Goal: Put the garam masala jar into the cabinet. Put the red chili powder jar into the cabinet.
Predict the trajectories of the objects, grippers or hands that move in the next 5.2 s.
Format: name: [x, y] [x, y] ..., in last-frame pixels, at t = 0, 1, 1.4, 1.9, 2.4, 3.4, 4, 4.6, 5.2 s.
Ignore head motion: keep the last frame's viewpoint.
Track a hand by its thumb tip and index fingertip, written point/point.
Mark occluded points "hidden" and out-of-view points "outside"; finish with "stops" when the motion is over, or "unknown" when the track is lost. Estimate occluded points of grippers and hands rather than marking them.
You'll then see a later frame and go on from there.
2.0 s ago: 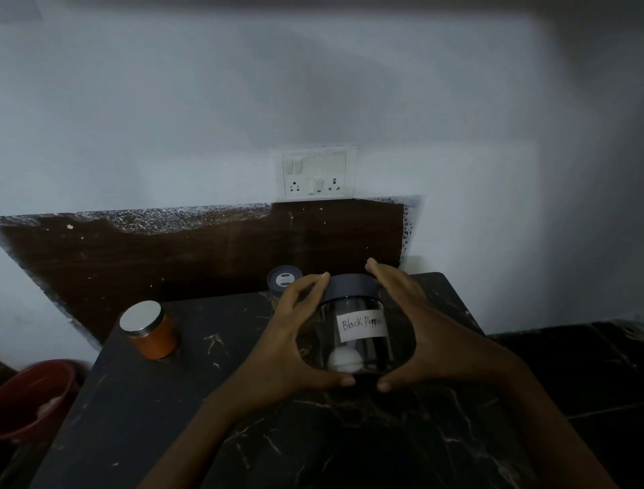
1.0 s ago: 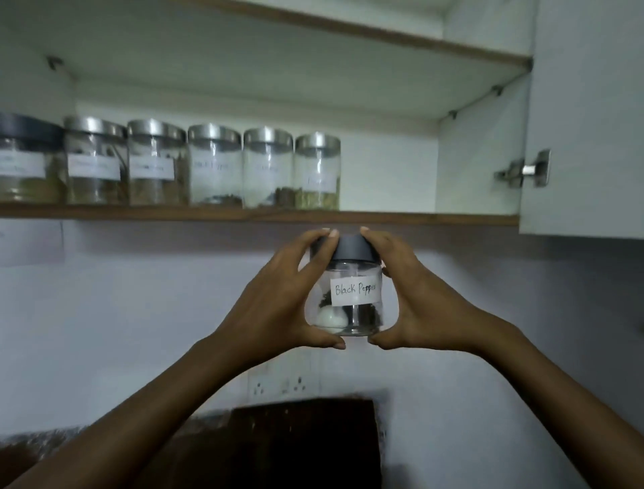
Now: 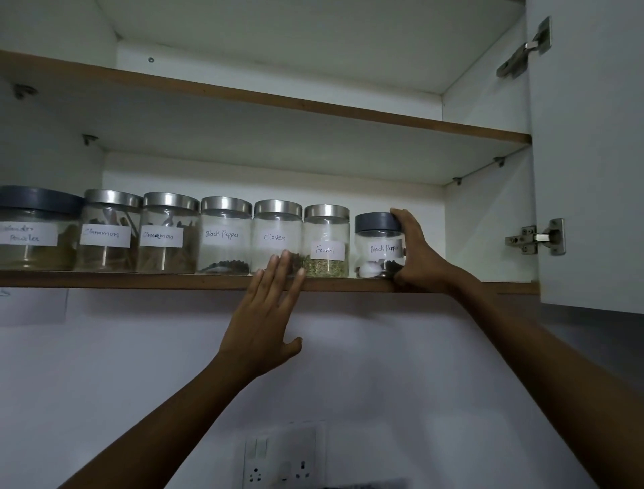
left hand: [301, 339]/[297, 266] [296, 399]/[299, 344] outside outside outside outside outside outside outside
right hand: [395, 279]/[389, 211] [311, 401]/[321, 346] outside outside outside outside outside outside outside

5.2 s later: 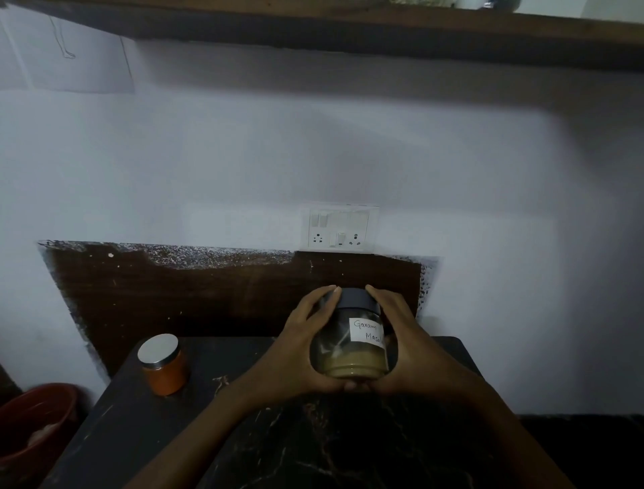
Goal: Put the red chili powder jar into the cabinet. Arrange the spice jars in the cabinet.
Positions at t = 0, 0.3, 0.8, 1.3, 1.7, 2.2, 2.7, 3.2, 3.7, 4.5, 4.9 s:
garam masala jar with grey lid: [352, 334] [357, 331] [394, 274] [542, 47] outside outside outside stops
left hand: [359, 385]/[342, 282] [361, 384]/[331, 271] [384, 331]/[372, 216] [501, 140]/outside [455, 53]/outside [423, 77]/outside [424, 80]/outside [406, 103]/[425, 12] [270, 208]/[280, 198] [127, 363]/[144, 342] [124, 379]/[146, 343]
right hand: [353, 390]/[363, 281] [371, 386]/[375, 275] [397, 338]/[409, 219] [512, 144]/outside [624, 23]/outside [577, 20]/outside outside [532, 25]/outside [323, 180]/[317, 169] [159, 355]/[160, 331] [149, 364]/[161, 331]

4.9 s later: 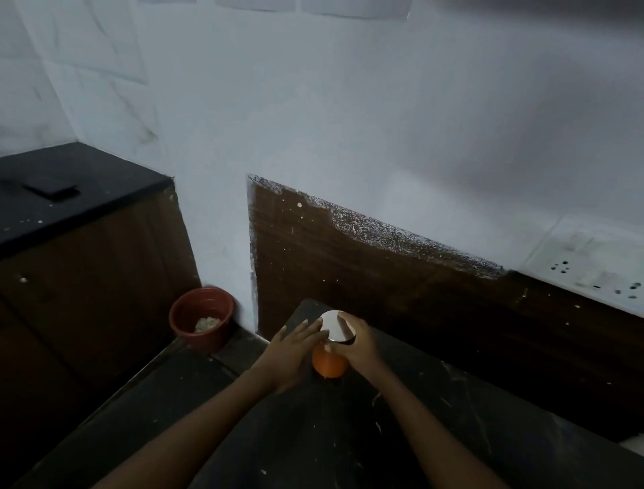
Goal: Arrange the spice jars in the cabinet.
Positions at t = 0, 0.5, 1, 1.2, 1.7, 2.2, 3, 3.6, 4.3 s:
red chili powder jar with steel lid: [333, 345] [445, 376] outside outside outside hidden hidden hidden hidden
left hand: [305, 355]/[329, 324] [422, 431]/[412, 300] outside outside outside unknown
right hand: [325, 346]/[339, 312] [452, 323]/[437, 302] outside outside outside unknown

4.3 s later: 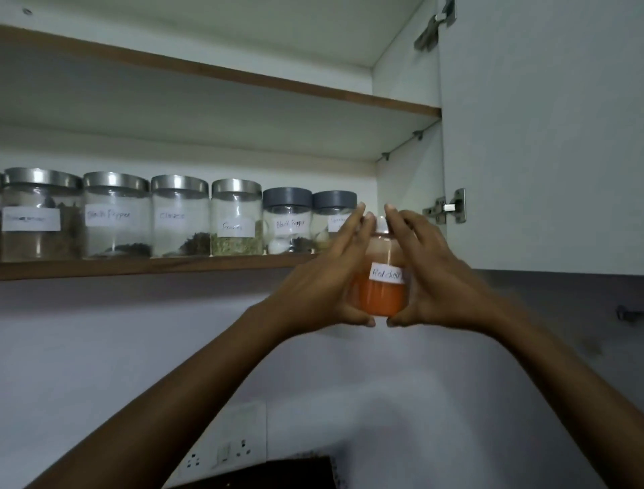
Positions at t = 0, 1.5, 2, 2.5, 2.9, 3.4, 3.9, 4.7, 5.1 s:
red chili powder jar with steel lid: [380, 268] [376, 219] [370, 219] hidden hidden hidden hidden hidden hidden
cinnamon jar with steel lid: outside outside outside outside outside outside outside [30, 232] [31, 233]
left hand: [381, 320]/[371, 207] [319, 297]/[318, 235] [175, 283]/[189, 269] outside outside outside outside outside outside
right hand: [382, 322]/[392, 198] [363, 235]/[390, 184] [281, 241]/[288, 209] [90, 266]/[87, 237] outside outside outside [18, 228]/[4, 188] [30, 227]/[13, 193]

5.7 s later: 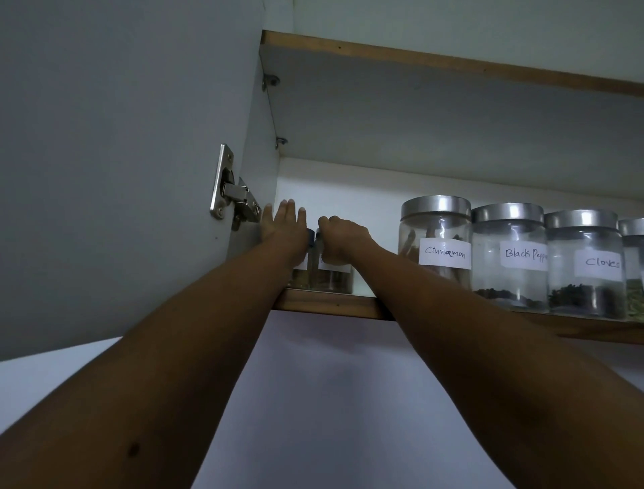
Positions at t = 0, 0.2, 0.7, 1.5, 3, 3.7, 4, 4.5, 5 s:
coriander powder jar with grey lid: [300, 262] [284, 252] stops
cinnamon jar with steel lid: [436, 245] [436, 245] [436, 245] [436, 245] [419, 257] [396, 263] [390, 263] [386, 265] [384, 266]
black pepper jar with steel lid: [510, 256] [510, 256] [510, 256] [510, 256] [481, 263] [452, 268] [443, 269] [436, 271] [431, 272]
left hand: [299, 245]/[299, 203] [313, 221]/[301, 194] [317, 245]/[311, 223] [411, 222]/[392, 192] [417, 276]/[422, 204] [398, 276]/[400, 223] [387, 271]/[393, 226] [373, 249]/[390, 218] [372, 255]/[384, 220]
right hand: [320, 248]/[324, 227] [317, 242]/[321, 220] [318, 226]/[322, 219] [452, 197]/[454, 168] [483, 283]/[459, 215] [448, 280]/[423, 226] [437, 260]/[420, 227] [426, 261]/[415, 231] [420, 260]/[412, 235]

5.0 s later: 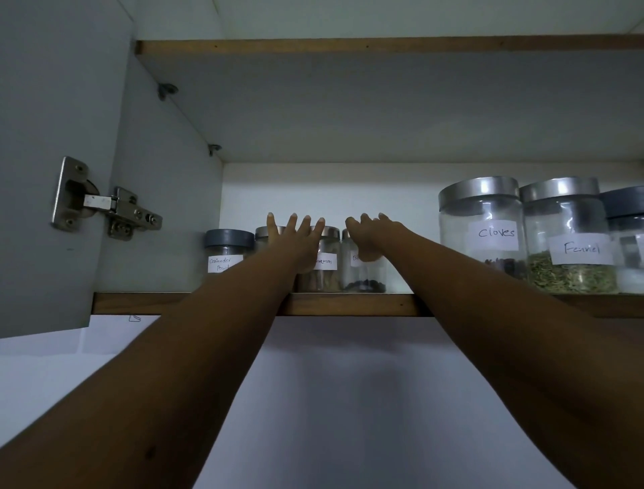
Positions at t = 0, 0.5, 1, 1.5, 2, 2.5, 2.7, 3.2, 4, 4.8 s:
cinnamon jar with steel lid: [320, 260] [332, 245] stops
black pepper jar with steel lid: [363, 261] [383, 267] stops
cloves jar with steel lid: [483, 229] [483, 229] [483, 229] [483, 229] [491, 237] [461, 246] [446, 250] [417, 257] [412, 259] [434, 259]
fennel jar with steel lid: [567, 237] [567, 237] [567, 237] [567, 237] [567, 238] [532, 244] [508, 249] [463, 257] [454, 260] [477, 260]
left hand: [308, 250]/[320, 214] [338, 221]/[332, 204] [431, 190]/[424, 187] [515, 203]/[485, 171] [491, 276]/[487, 177] [463, 277]/[464, 187] [449, 280]/[450, 197] [418, 282]/[420, 216] [402, 257]/[419, 215] [436, 208]/[426, 218]
right hand: [361, 250]/[354, 226] [347, 205]/[350, 200] [455, 155]/[453, 158] [551, 174]/[540, 166] [593, 276]/[544, 180] [542, 273]/[512, 194] [524, 275]/[497, 207] [476, 274]/[456, 222] [466, 265]/[446, 221] [483, 215]/[489, 214]

